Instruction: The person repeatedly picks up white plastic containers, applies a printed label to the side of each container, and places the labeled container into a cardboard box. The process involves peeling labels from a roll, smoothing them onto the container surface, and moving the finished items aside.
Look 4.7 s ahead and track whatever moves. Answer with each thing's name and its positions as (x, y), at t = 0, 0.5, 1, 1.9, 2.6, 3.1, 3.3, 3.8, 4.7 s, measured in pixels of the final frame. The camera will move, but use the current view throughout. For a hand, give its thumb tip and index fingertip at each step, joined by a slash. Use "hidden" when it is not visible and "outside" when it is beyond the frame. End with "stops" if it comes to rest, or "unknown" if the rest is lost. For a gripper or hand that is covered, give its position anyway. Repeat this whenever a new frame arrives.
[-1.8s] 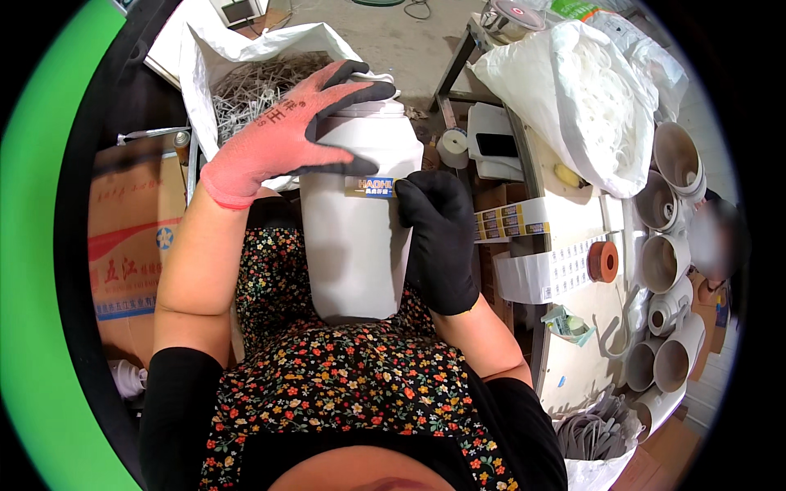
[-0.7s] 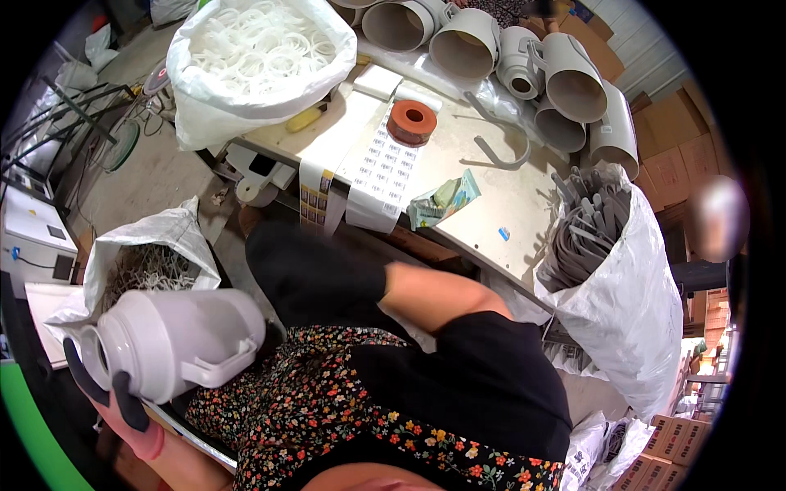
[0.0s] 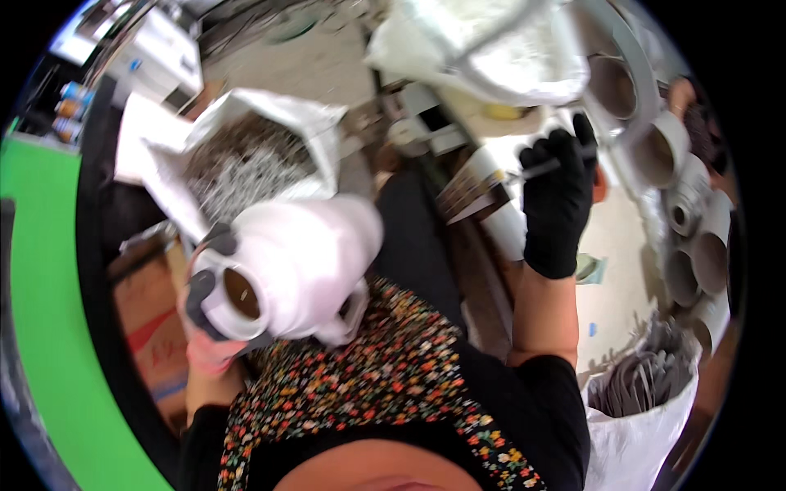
white plastic jug shell: (301, 268) (243, 328) (221, 328) (298, 308) (294, 250) (682, 140) (657, 142) stops
white plastic jug shell: (166, 428) (166, 428) (166, 428) (166, 428) hidden hidden hidden (237, 423) (232, 418)
grey U-shaped handle: (589, 18) (163, 183) (150, 261) (186, 195) (375, 224) hidden hidden hidden hidden
left hand: (271, 339)/(202, 272) (246, 374)/(206, 328) (233, 375)/(202, 284) (258, 246)/(260, 226) (270, 232)/(299, 224) (252, 230)/(276, 219) (203, 272)/(213, 253) (248, 405)/(242, 422) (216, 406)/(214, 414)
right hand: (567, 144)/(565, 124) (260, 205)/(256, 205) (263, 220)/(252, 195) (350, 177)/(319, 195) (467, 208)/(430, 194) (682, 180)/(678, 158) (599, 123)/(587, 111) (354, 198)/(345, 206) (383, 201)/(376, 205)

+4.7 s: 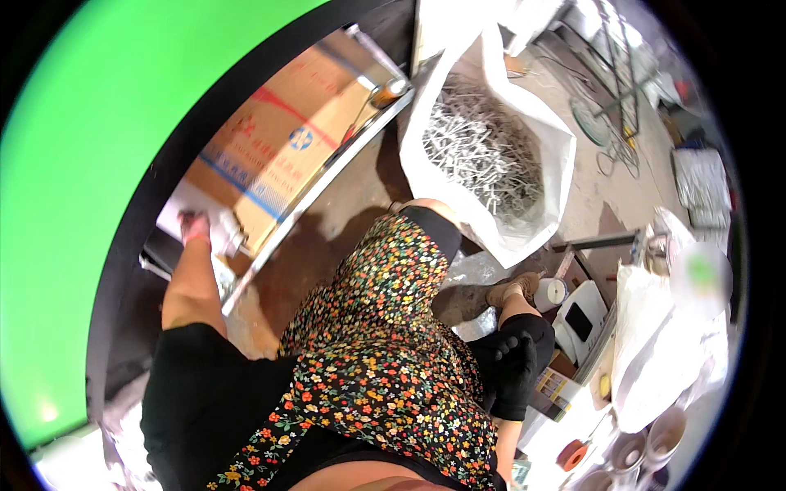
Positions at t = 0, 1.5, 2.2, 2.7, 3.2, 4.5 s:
white plastic jug shell: (196, 223) (481, 331) (483, 329) (557, 230) (495, 310) (470, 332)
left hand: (207, 209)/(195, 209) (463, 339)/(509, 297) (454, 357)/(500, 312) (528, 272)/(566, 172) (472, 328)/(514, 255) (455, 392)/(511, 356)
right hand: (533, 342)/(525, 335) (464, 351)/(482, 340) (450, 364)/(465, 341) (641, 387)/(647, 380) (642, 378)/(645, 375) (461, 391)/(466, 378)

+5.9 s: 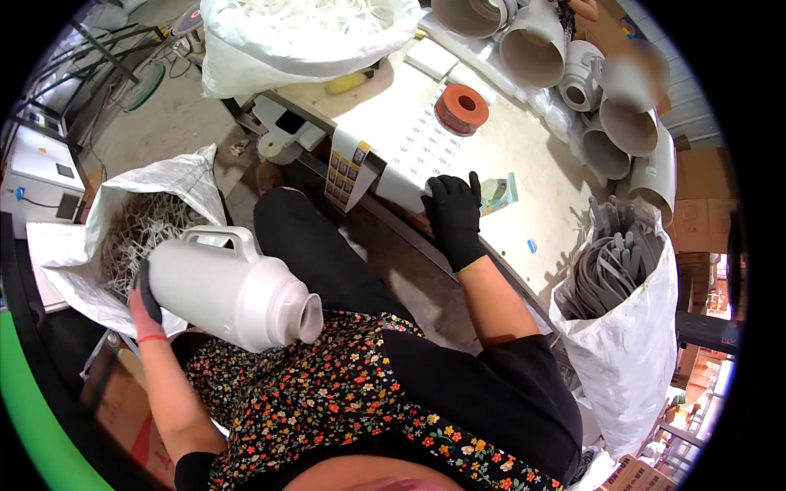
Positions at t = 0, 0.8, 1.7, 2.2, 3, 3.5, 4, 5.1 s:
white plastic jug shell: (231, 292) (200, 280) (205, 276) (201, 302) (193, 308) (187, 319) (186, 319) (182, 294)
gold and blue brand label: hidden hidden hidden hidden hidden (187, 297) (180, 295) (183, 326)
left hand: (147, 270)/(149, 261) (98, 233)/(101, 214) (121, 288)/(116, 254) (114, 261)/(113, 239) (106, 273)/(100, 250) (119, 262)/(106, 231) (127, 268)/(115, 239) (92, 320)/(62, 263)
right hand: (427, 199)/(431, 186) (275, 187)/(251, 151) (187, 253)/(178, 237) (366, 155)/(373, 128) (365, 159)/(368, 150) (199, 285)/(188, 262) (193, 288)/(192, 260) (215, 230)/(205, 212)

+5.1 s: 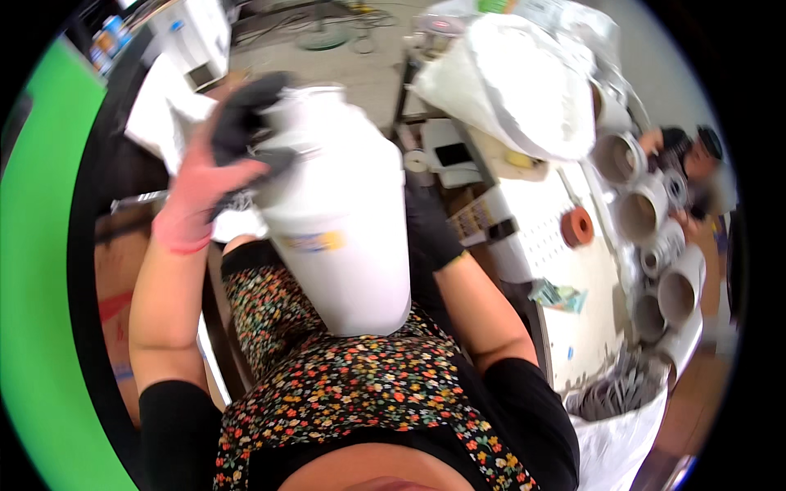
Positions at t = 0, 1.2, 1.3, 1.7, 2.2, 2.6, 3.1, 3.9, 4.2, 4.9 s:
white plastic jug shell: (338, 215) (338, 221) (332, 224) (315, 232) (326, 222) (317, 241) (320, 235) (316, 235) (319, 239) (322, 245)
grey U-shaped handle: hidden hidden hidden hidden hidden hidden hidden (621, 367) (600, 313) (621, 297)
left hand: (261, 156)/(260, 88) (284, 203)/(272, 140) (274, 210)/(262, 146) (266, 223)/(249, 172) (269, 217)/(248, 142) (258, 243)/(234, 173) (264, 242)/(241, 172) (260, 243)/(239, 179) (280, 265)/(247, 184) (290, 283)/(239, 207)
right hand: (386, 189)/(376, 171) (637, 387)/(643, 388) (645, 396)/(654, 397) (632, 403)/(646, 392) (634, 388)/(640, 378) (636, 375)/(646, 366) (627, 356)/(635, 340) (630, 370)/(637, 362) (617, 329)/(624, 324) (615, 314)/(617, 315)

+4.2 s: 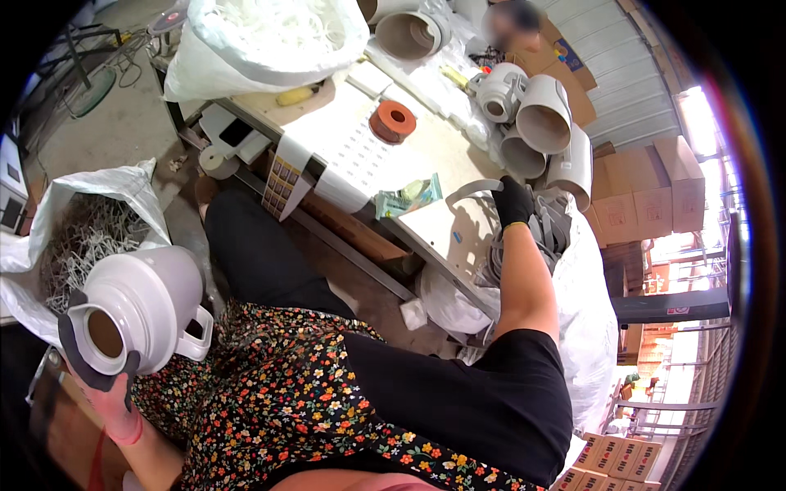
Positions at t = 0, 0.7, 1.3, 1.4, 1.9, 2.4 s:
white plastic jug shell: (141, 309) (148, 311) (146, 357) (146, 365) (150, 391) (205, 324)
grey U-shaped handle: (473, 188) (489, 162) (83, 133) (71, 140) (79, 331) (84, 193)
left hand: (129, 355)/(66, 309) (147, 363)/(77, 327) (116, 450)/(108, 367) (127, 455)/(108, 378) (191, 463)/(109, 372) (137, 319)/(122, 297)
right hand: (501, 193)/(506, 185) (491, 181)/(494, 180) (173, 142)/(149, 180) (153, 148)/(135, 185) (133, 314)/(110, 282) (187, 216)/(170, 235)

